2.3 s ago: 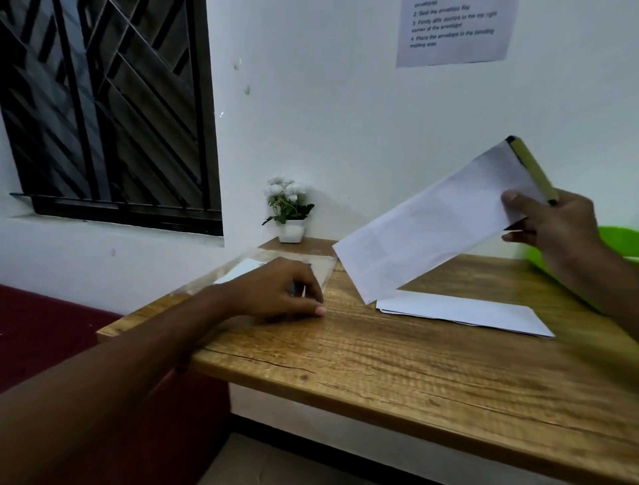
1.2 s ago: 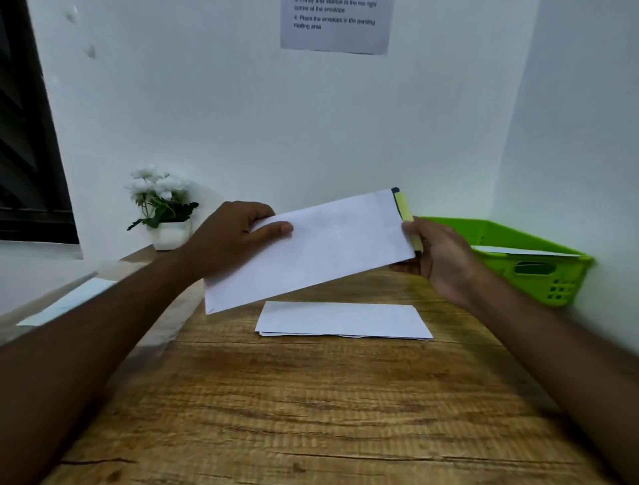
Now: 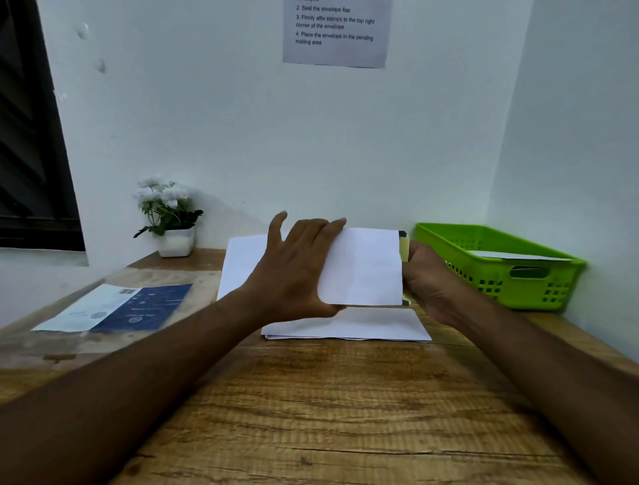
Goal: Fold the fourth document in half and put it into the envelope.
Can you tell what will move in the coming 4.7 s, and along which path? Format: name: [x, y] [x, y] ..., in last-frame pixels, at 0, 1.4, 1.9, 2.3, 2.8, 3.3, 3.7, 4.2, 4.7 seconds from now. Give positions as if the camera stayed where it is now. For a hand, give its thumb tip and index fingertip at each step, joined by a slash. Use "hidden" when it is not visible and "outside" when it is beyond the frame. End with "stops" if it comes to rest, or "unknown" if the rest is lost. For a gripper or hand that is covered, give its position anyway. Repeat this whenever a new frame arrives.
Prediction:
white envelope: [315, 267] [243, 244] [230, 246] [232, 245] [229, 243] [250, 248] [274, 255] [257, 250] [241, 245]
folded white document: [346, 325] [356, 313] [355, 257] [372, 243] [376, 255] [396, 276] [394, 284] [379, 271] [364, 247]
left hand: [344, 307]/[338, 222] [270, 273]/[266, 213] [261, 276]/[255, 214] [263, 275]/[257, 213] [263, 272]/[255, 211] [279, 287]/[286, 220] [298, 296]/[309, 226] [288, 285]/[292, 222] [282, 276]/[271, 214]
right hand: [370, 269]/[365, 259] [367, 333]/[353, 293] [377, 257]/[375, 245] [393, 241]/[394, 220] [392, 247]/[388, 228] [402, 260]/[392, 248] [390, 259]/[389, 241] [405, 248]/[404, 237] [411, 260]/[409, 258]

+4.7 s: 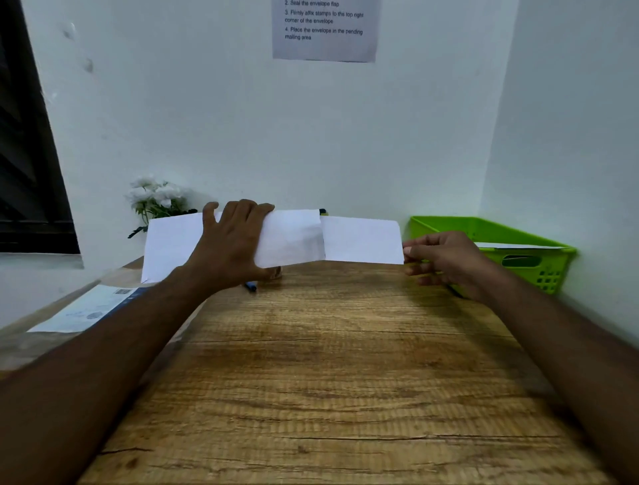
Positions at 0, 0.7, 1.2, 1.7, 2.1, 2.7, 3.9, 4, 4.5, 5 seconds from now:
white envelope: [236, 242] [256, 243] [268, 246] [275, 252] [277, 255] [274, 253] [277, 173] [284, 177] [344, 189] [346, 207]
folded white document: [357, 240] [365, 242] [367, 248] hidden hidden hidden hidden hidden hidden hidden
left hand: [278, 271]/[265, 210] [291, 277]/[287, 210] [305, 282]/[302, 214] [318, 285]/[313, 209] [318, 289]/[329, 215] [331, 286]/[337, 213] [298, 221]/[290, 175] [304, 231]/[294, 184] [364, 255]/[354, 215] [307, 222]/[318, 223]
right hand: [405, 252]/[403, 251] [384, 250]/[383, 247] [371, 254]/[372, 255] [375, 237]/[373, 241] [370, 245]/[368, 242] [371, 236]/[368, 240] [363, 236]/[373, 225] [360, 236]/[371, 227] [346, 247]/[344, 230] [333, 261]/[333, 256]

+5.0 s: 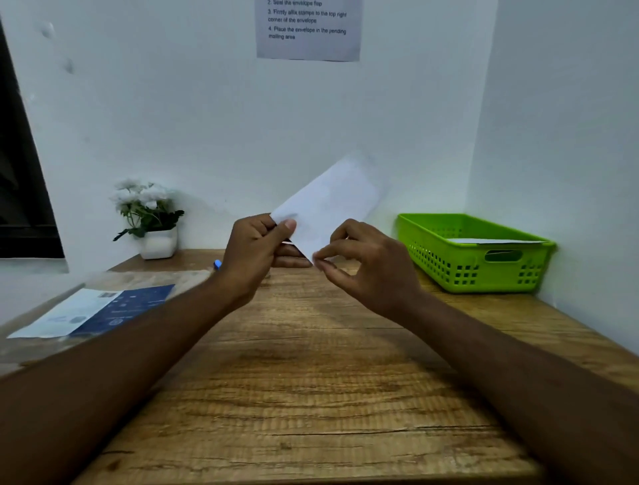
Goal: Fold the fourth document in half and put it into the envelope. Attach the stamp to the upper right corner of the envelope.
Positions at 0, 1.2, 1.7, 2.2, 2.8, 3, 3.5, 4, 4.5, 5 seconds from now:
white envelope: [329, 205] [333, 318] stops
left hand: [292, 221]/[304, 222] [252, 313]/[270, 296] [259, 309]/[277, 295] [319, 321]/[327, 296] [306, 305]/[308, 297] [285, 284]/[283, 283] [262, 275]/[258, 262] [259, 272]/[257, 273] [267, 272]/[252, 271] [264, 268]/[252, 279]
right hand: [318, 259]/[318, 255] [347, 309]/[337, 299] [352, 308]/[340, 299] [327, 317]/[313, 304] [356, 304]/[349, 300] [350, 299]/[343, 298] [338, 301]/[332, 297] stops

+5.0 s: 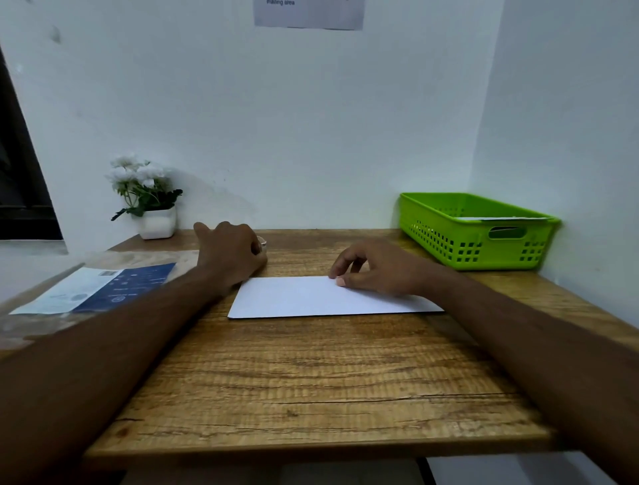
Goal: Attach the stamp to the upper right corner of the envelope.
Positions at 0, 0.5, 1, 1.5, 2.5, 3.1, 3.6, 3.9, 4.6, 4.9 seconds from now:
roll of stamps: [260, 244] [319, 234] [328, 221] [329, 224] [312, 233] [261, 242] [258, 247] stops
pink postage stamp: hidden [320, 230] [327, 225] [331, 226] [339, 215] [339, 226] [333, 232] [337, 240] [348, 226] [380, 214]
left hand: [265, 246]/[253, 258] [308, 248]/[313, 242] [325, 245]/[320, 242] [326, 245]/[318, 242] [307, 243]/[297, 240] [253, 243]/[257, 238] [253, 249]/[258, 247] [269, 243]/[269, 238] [335, 263]/[330, 263] [384, 277]/[352, 277]
right hand: [338, 278]/[330, 276] [325, 249]/[328, 213] [327, 243]/[324, 211] [342, 215]/[336, 215] [344, 212]/[341, 215] [340, 219]/[339, 210] [335, 228]/[340, 227] [339, 237]/[335, 233] [345, 225]/[356, 224] [374, 214]/[388, 213]

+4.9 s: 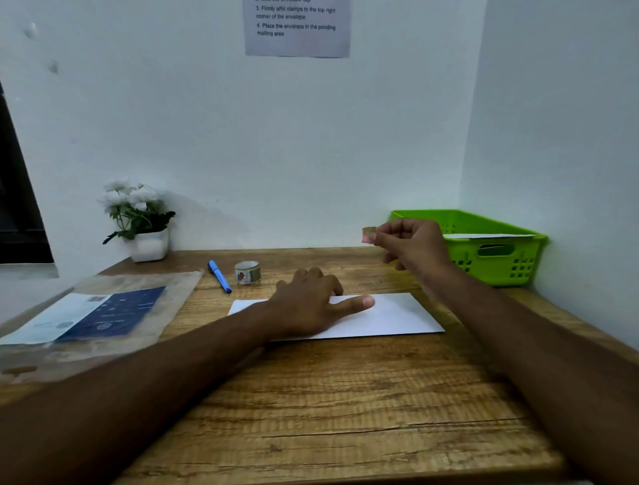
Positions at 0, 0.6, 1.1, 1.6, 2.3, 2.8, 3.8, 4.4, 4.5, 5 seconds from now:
white envelope: [334, 317] [335, 323] [329, 324] [295, 320] [287, 314] [287, 314] [285, 311] [287, 306] [287, 305] [288, 301]
pink postage stamp: [369, 235] [367, 246] [365, 253] [362, 252] [354, 246] [352, 244] stops
left hand: [373, 299]/[344, 298] [379, 293]/[360, 294] [389, 300]/[373, 295] [323, 277]/[338, 274] [332, 247]/[334, 242] [337, 243]/[338, 238] [338, 233]/[337, 239] stops
right hand: [363, 235]/[377, 234] [372, 240]/[372, 241] [366, 250]/[367, 249] [360, 248]/[360, 245] [351, 239]/[354, 241] [346, 235]/[352, 236] [342, 234]/[358, 224] [344, 233]/[355, 232] [343, 233]/[354, 236] [347, 228]/[356, 244]

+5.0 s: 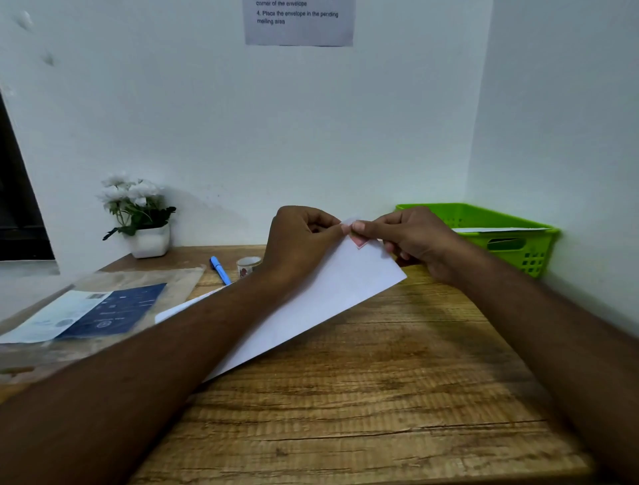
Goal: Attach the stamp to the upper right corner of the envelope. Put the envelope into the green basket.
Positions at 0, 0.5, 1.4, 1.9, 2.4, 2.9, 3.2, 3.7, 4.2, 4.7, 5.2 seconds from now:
white envelope: [293, 298] [291, 297] [267, 302] [253, 295] [318, 250] [327, 194] [333, 171] [335, 174] [428, 182] [493, 225] [501, 225]
pink postage stamp: [358, 235] [354, 234] [349, 250] [348, 263] [390, 217] [380, 223] [381, 239] [385, 236] [481, 226] [544, 235] hidden
left hand: [348, 226]/[342, 233] [340, 225]/[337, 230] [352, 230]/[342, 248] [352, 237]/[337, 256] [385, 256]/[343, 281] [333, 228]/[328, 223] [334, 229]/[328, 209] [337, 228]/[323, 198] [418, 233]/[417, 211] [485, 234]/[461, 231] [514, 229]/[460, 250]
right hand: [352, 223]/[361, 239] [360, 220]/[362, 240] [341, 260]/[366, 263] [342, 257]/[339, 273] [385, 209]/[375, 211] [375, 224]/[374, 208] [367, 238]/[368, 222] [375, 222]/[372, 217] [475, 201]/[467, 208] [538, 211]/[523, 220] [565, 214]/[539, 212]

